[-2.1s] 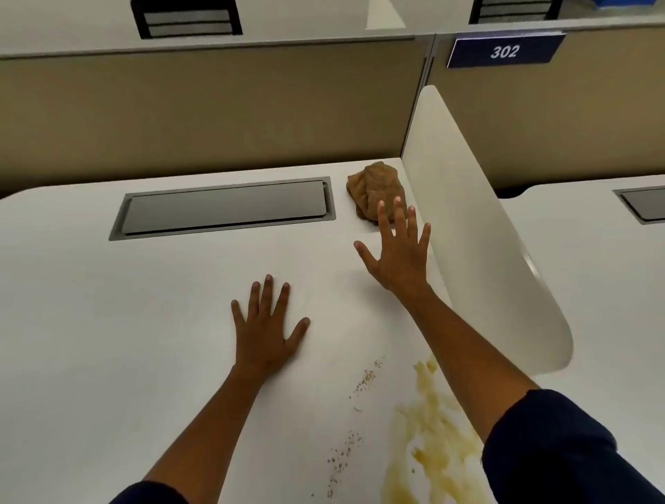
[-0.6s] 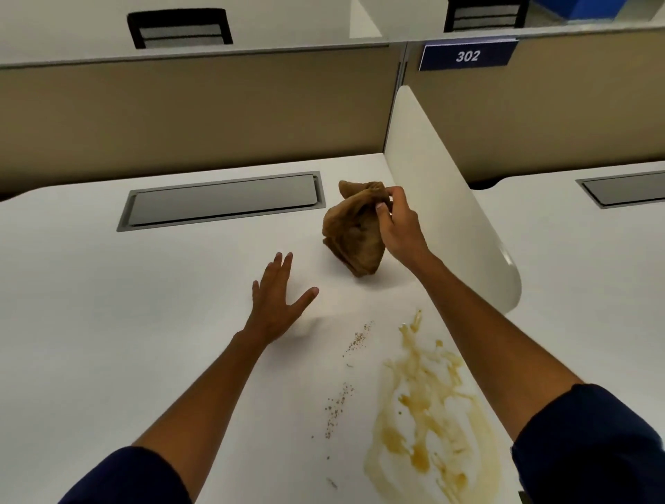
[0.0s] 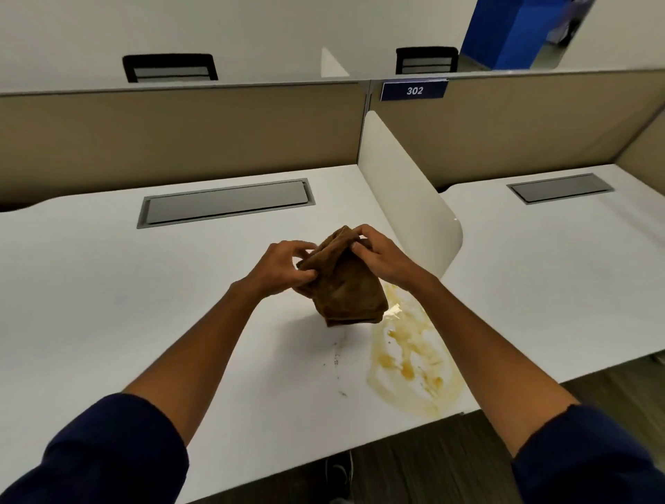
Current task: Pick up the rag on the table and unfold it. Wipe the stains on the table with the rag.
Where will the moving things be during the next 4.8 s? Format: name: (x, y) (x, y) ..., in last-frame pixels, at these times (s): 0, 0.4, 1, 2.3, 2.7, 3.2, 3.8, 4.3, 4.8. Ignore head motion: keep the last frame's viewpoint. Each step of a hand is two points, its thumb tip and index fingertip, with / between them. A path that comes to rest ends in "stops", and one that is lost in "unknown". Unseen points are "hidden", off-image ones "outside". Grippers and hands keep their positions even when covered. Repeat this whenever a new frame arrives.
brown cloth rag: (344, 279) (338, 286) (360, 234) (346, 303) (345, 304) (340, 331) (336, 387) (339, 370) (343, 331)
left hand: (320, 273)/(316, 249) (307, 264)/(311, 258) (332, 233)/(338, 227) (287, 325)/(278, 298) (285, 326)/(277, 299) (283, 337)/(271, 309) (284, 344)/(271, 312) (287, 322)/(275, 294) (291, 312)/(279, 284)
right hand: (351, 241)/(347, 239) (360, 252)/(355, 251) (388, 229)/(383, 221) (316, 299)/(351, 274) (330, 291)/(346, 275) (328, 321)/(337, 301) (324, 380)/(335, 349) (331, 357)/(339, 331) (338, 312)/(346, 292)

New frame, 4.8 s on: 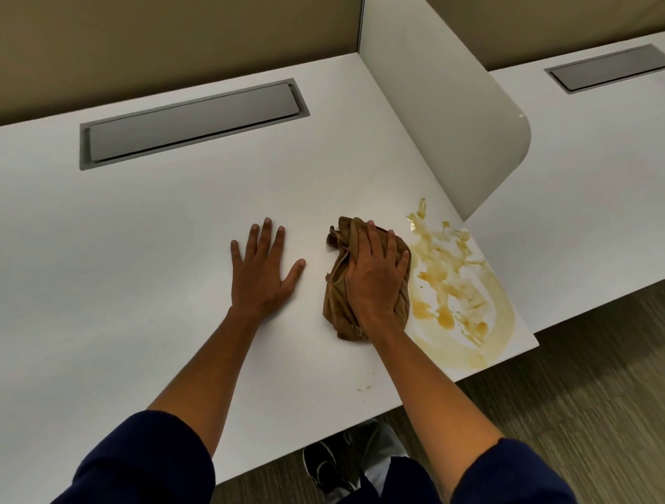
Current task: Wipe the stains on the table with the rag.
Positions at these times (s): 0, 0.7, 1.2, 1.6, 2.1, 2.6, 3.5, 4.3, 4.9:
brown cloth rag: (366, 279) (367, 253) (367, 294) (364, 330) (354, 372) (375, 372) (369, 342) (375, 334) (377, 265)
left hand: (299, 260)/(278, 227) (298, 259)/(278, 226) (299, 277)/(277, 242) (296, 310)/(277, 271) (290, 346)/(270, 300) (295, 344)/(273, 299) (287, 339)/(274, 301) (297, 299)/(282, 266) (296, 272)/(279, 242)
right hand: (356, 255)/(364, 229) (345, 232)/(358, 209) (343, 291)/(354, 257) (333, 330)/(351, 292) (319, 382)/(337, 341) (352, 375)/(365, 347) (336, 339)/(355, 307) (361, 329)/(372, 311) (368, 255)/(372, 239)

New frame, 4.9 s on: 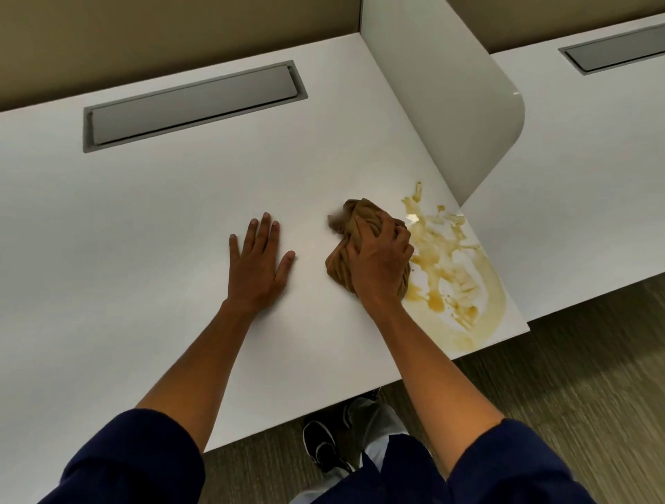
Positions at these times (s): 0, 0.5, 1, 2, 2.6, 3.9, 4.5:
brown cloth rag: (369, 247) (376, 198) (383, 167) (319, 273) (334, 344) (361, 232) (378, 153)
left hand: (288, 253)/(273, 223) (285, 247)/(267, 216) (282, 242)/(267, 213) (258, 279)/(248, 249) (264, 301)/(249, 270) (295, 227)/(283, 200) (293, 213)/(285, 187)
right hand: (360, 237)/(365, 222) (366, 188)/(374, 178) (376, 155)/(384, 151) (289, 272)/(303, 268) (304, 347)/(313, 321) (366, 210)/(361, 207) (390, 132)/(381, 129)

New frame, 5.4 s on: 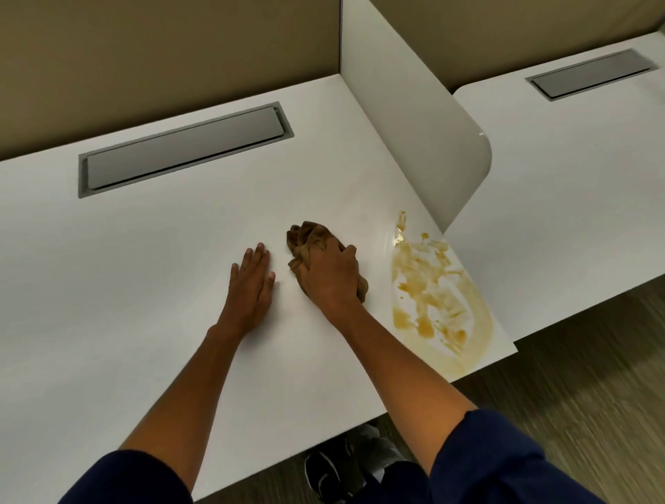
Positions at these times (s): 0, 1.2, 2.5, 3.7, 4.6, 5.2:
brown cloth rag: (326, 264) (434, 380) (413, 234) (425, 365) (436, 259) (362, 343)
left hand: (268, 273)/(264, 250) (301, 330)/(285, 300) (328, 310)/(302, 278) (314, 308)/(299, 278) (316, 308)/(299, 278) (297, 303)/(283, 272)
right hand: (298, 259)/(319, 253) (447, 373)/(452, 345) (397, 227)/(398, 211) (410, 376)/(411, 347) (434, 243)/(440, 236) (341, 339)/(340, 316)

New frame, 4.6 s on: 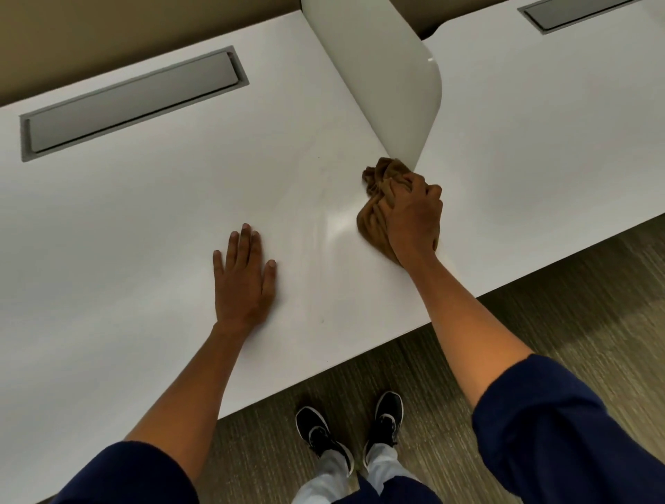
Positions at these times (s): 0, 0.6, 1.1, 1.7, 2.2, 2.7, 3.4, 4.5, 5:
brown cloth rag: (395, 210) (313, 297) (330, 336) (332, 217) (334, 162) (273, 226) (255, 356) (399, 274) (267, 313)
left hand: (268, 264)/(251, 235) (247, 259)/(232, 229) (248, 268)/(240, 239) (241, 257)/(235, 229) (240, 255)/(236, 229) (230, 251)/(216, 221) (206, 306)/(185, 272) (211, 317)/(199, 284) (184, 330)/(171, 297)
right hand: (391, 192)/(400, 185) (289, 293)/(291, 272) (317, 335)/(319, 315) (330, 201)/(334, 196) (323, 144)/(337, 143) (254, 218)/(262, 210) (225, 360)/(229, 336) (399, 263)/(408, 252) (243, 303)/(261, 279)

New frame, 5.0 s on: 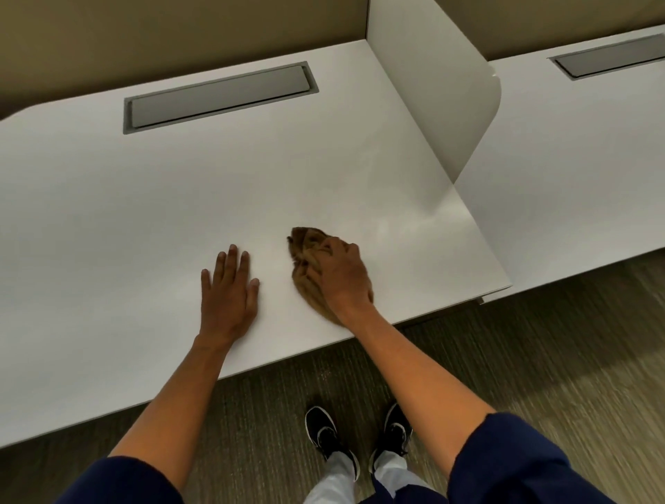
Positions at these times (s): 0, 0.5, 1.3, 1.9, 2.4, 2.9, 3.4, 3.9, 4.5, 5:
brown cloth rag: (327, 274) (297, 303) (408, 262) (362, 271) (365, 236) (393, 168) (395, 156) (418, 185) (449, 248) (377, 314)
left hand: (253, 281)/(242, 254) (250, 280)/(242, 254) (251, 279)/(241, 253) (254, 272)/(241, 249) (264, 249)/(245, 226) (265, 249)/(246, 225) (264, 249)/(246, 224) (264, 248)/(245, 225) stops
right hand: (310, 261)/(324, 245) (283, 297)/(287, 284) (405, 245)/(412, 237) (357, 258)/(369, 241) (367, 226)/(366, 201) (400, 147)/(401, 145) (386, 138)/(405, 138) (412, 171)/(427, 168) (444, 233)/(458, 227) (365, 316)/(381, 301)

